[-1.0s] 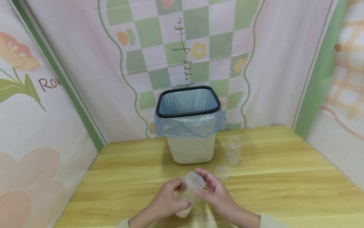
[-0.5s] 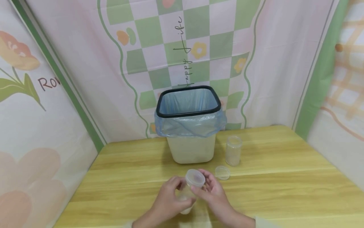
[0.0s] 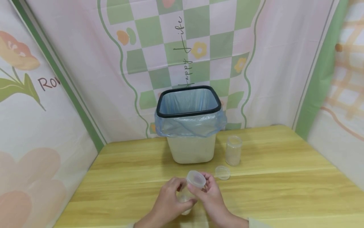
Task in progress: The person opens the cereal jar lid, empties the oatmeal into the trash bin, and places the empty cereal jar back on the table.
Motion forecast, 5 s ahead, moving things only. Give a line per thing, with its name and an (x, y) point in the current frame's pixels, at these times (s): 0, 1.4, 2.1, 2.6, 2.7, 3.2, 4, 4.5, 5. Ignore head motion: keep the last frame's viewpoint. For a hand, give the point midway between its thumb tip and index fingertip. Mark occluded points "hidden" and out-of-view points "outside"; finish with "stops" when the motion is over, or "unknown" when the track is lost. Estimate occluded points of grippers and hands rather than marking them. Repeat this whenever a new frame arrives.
round translucent jar lid: (196, 179) (205, 165) (218, 162) (227, 160) (228, 160) (235, 162) (238, 168) (238, 171) (237, 172)
right hand: (200, 179) (212, 164) (223, 161) (231, 160) (233, 160) (239, 162) (244, 169) (243, 174) (243, 174)

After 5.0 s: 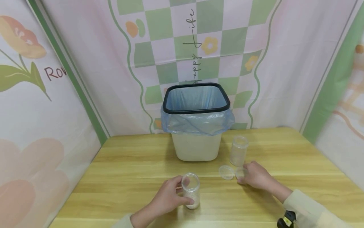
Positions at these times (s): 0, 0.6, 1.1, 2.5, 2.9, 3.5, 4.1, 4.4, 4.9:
clear plastic cereal jar: (191, 191) (192, 191) (192, 191) (198, 190) (199, 189) (202, 189) stops
left hand: (200, 191) (199, 190) (200, 186) (201, 185) (202, 184) (202, 185) (202, 186) (201, 185) (193, 170)
right hand: (248, 175) (248, 176) (248, 178) (219, 185) (213, 188) (209, 188) stops

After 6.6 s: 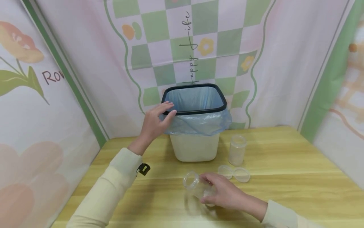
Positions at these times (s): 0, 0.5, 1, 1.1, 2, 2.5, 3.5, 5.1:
clear plastic cereal jar: (200, 188) (203, 185) (213, 172) (215, 169) (234, 115) (233, 92) (217, 80) (212, 86)
right hand: (207, 190) (210, 186) (220, 175) (222, 172) (242, 121) (242, 97) (227, 81) (221, 83)

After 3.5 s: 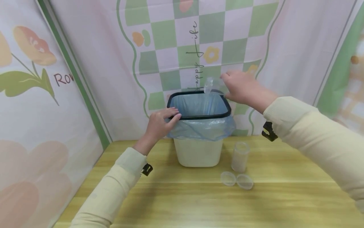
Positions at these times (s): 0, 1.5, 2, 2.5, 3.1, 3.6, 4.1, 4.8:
clear plastic cereal jar: (222, 86) (217, 92) (216, 93) (216, 93) (216, 94) (215, 94) (215, 94) (212, 93)
right hand: (232, 88) (226, 90) (224, 90) (223, 91) (222, 91) (221, 93) (218, 94) (214, 97)

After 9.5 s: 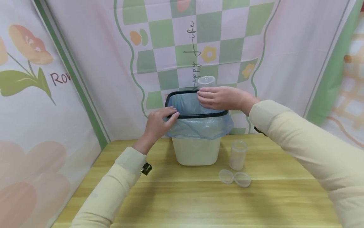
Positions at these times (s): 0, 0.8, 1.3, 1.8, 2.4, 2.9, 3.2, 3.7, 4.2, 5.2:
clear plastic cereal jar: (207, 93) (219, 83) (226, 84) (232, 86) (237, 91) (241, 99) (241, 103) (242, 113) (243, 121) (231, 147)
right hand: (212, 97) (225, 80) (239, 81) (241, 87) (245, 94) (248, 99) (247, 105) (248, 112) (249, 123) (237, 147)

